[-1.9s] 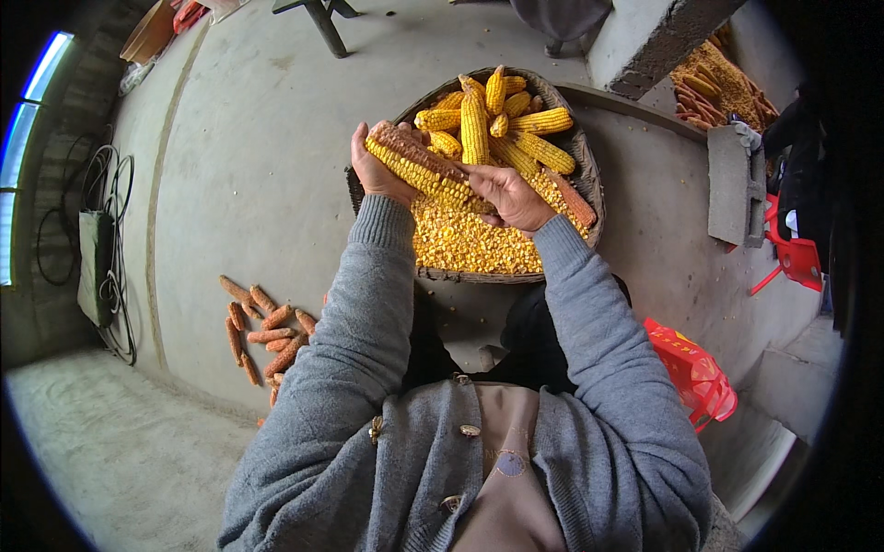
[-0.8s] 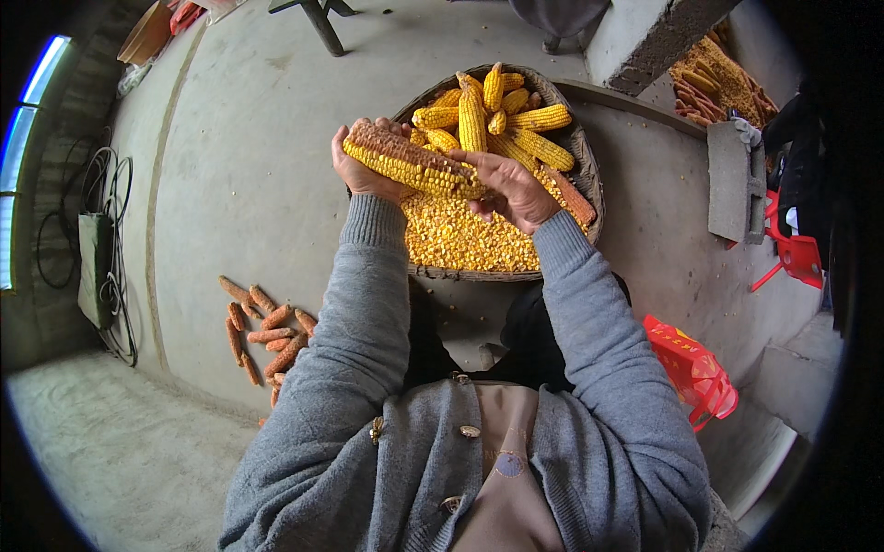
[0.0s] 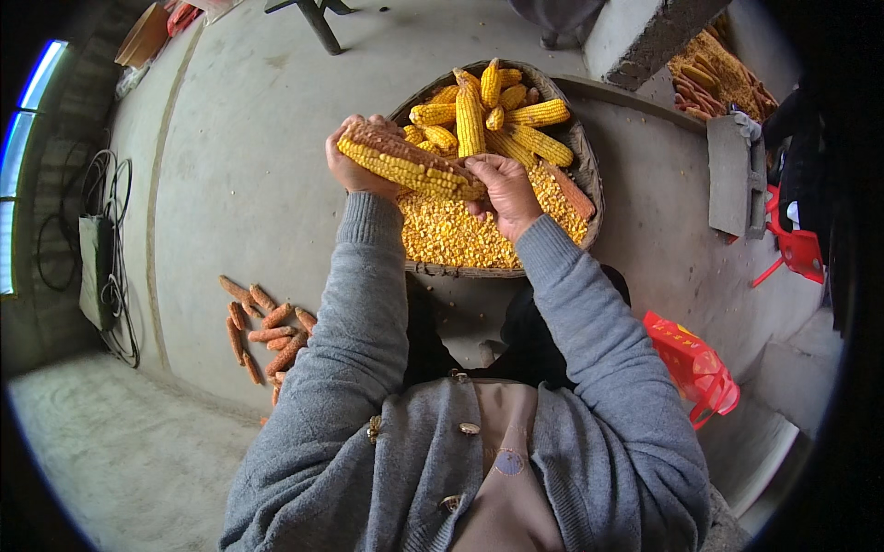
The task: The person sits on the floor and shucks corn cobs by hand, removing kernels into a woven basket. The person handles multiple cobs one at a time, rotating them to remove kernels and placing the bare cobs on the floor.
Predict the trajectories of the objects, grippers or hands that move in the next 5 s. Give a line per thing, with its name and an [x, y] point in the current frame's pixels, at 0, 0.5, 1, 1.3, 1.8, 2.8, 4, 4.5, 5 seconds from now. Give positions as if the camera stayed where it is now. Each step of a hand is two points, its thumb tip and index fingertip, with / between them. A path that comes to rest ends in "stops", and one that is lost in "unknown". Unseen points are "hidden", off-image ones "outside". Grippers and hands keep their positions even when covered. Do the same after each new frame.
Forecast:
partly shelled yellow corn cob: [409, 161] [407, 159] [408, 162] [411, 163] [406, 161] [418, 165] [439, 174] [446, 176] [454, 179]
left hand: [340, 129]/[361, 123] [338, 129]/[358, 125] [345, 132]/[366, 124] [346, 131]/[368, 123] [345, 134]/[365, 126] [359, 128]/[378, 122] [391, 130]/[407, 124] [401, 130]/[418, 128] [411, 132]/[429, 132]

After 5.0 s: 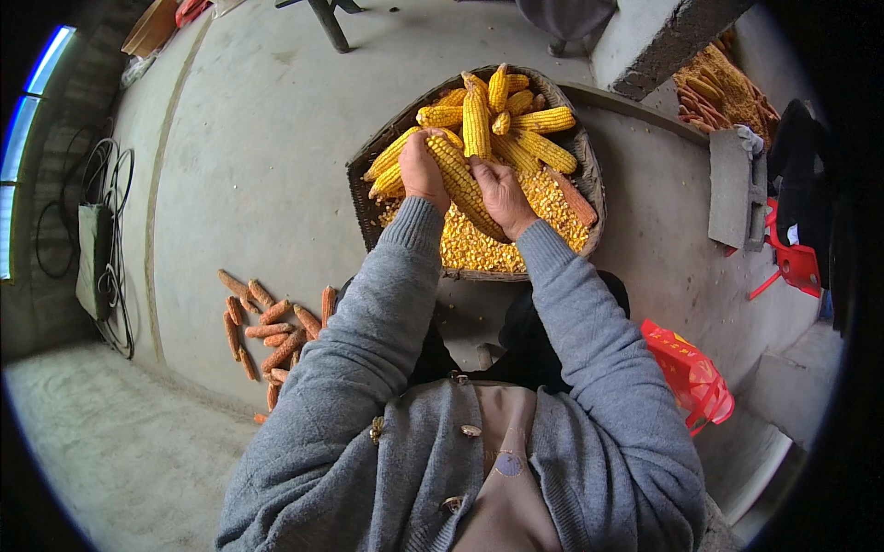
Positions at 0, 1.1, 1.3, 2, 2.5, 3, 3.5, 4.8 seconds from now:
partly shelled yellow corn cob: [461, 182] [460, 119] [461, 121] [464, 137] [524, 127] [538, 119] [510, 137] hidden
left hand: [421, 134]/[439, 134] [482, 151]/[464, 137] [476, 162]/[452, 136] [457, 186]/[454, 150] [515, 192]/[489, 158] [526, 181]/[503, 149] [497, 194]/[483, 164] [466, 186]/[452, 137]
right hand: [469, 164]/[456, 173] [486, 108]/[473, 113] [478, 112]/[469, 125] [489, 125]/[489, 111] [559, 108]/[537, 102] [584, 107]/[558, 104] [545, 126]/[536, 115] [532, 100]/[524, 108]

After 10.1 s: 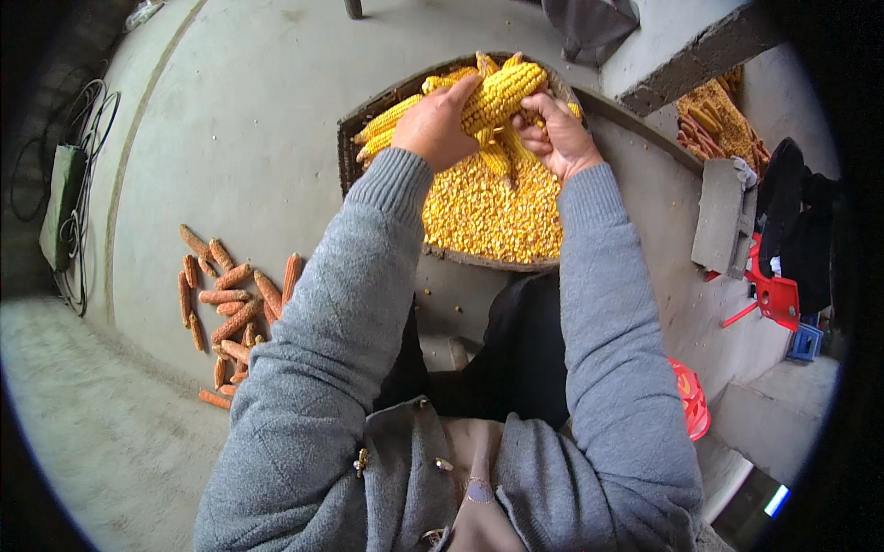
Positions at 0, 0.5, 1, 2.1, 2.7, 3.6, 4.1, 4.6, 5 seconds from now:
left hand: [473, 140]/[476, 78] [473, 136]/[476, 75] [475, 140]/[469, 80] [477, 137]/[472, 78] [479, 133]/[469, 77] [484, 145]/[476, 71] [484, 146]/[477, 64] [477, 148]/[481, 66] [488, 146]/[487, 60]
right hand: [524, 101]/[523, 101] [521, 102]/[517, 100] [514, 109]/[511, 102] [504, 111]/[496, 105] [492, 117]/[488, 106] stops

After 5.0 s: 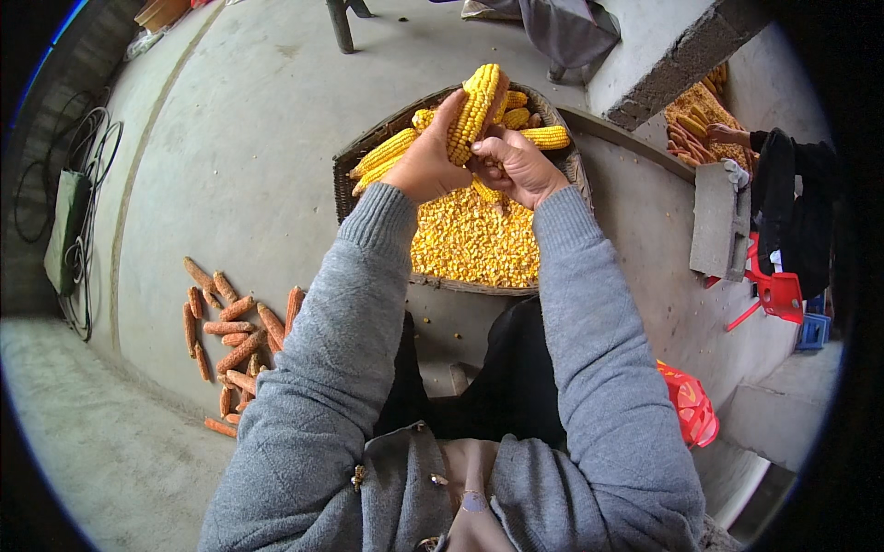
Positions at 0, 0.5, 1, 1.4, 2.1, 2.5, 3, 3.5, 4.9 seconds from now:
partly shelled yellow corn cob: [475, 113] [474, 111] [473, 109] [472, 114] [470, 111] [461, 108] [463, 104] [466, 103] [461, 93]
left hand: [472, 177]/[466, 93] [469, 176]/[462, 97] [469, 178]/[461, 92] [468, 181]/[459, 99] [457, 183]/[457, 99] [459, 176]/[451, 92] [468, 174]/[452, 81] stops
right hand: [476, 147]/[466, 135] [472, 152]/[463, 133] [476, 155]/[464, 136] [460, 152]/[459, 135] [459, 153]/[455, 132] [463, 157]/[454, 134] [459, 154]/[454, 127] [464, 150]/[456, 125] [465, 139]/[453, 116]

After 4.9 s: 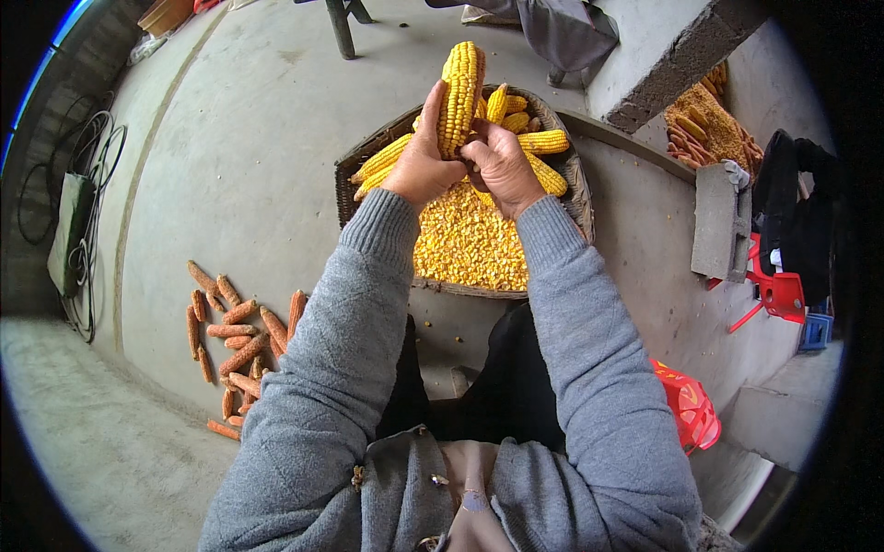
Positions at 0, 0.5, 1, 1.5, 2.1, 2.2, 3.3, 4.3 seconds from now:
partly shelled yellow corn cob: [460, 98] [462, 99] [466, 99] [465, 99] [456, 99] [457, 99] [472, 97] [482, 116]
left hand: [465, 173]/[446, 85] [468, 169]/[446, 88] [471, 163]/[445, 93] [474, 164]/[445, 97] [476, 160]/[435, 96] [473, 160]/[435, 91] [475, 166]/[450, 92] [484, 177]/[455, 109]
right hand: [464, 143]/[453, 121] [469, 148]/[463, 121] [465, 133]/[462, 118] [473, 124]/[457, 124] [472, 125]/[455, 129] [469, 128]/[453, 132] [491, 109]/[466, 119] [500, 104]/[468, 118]

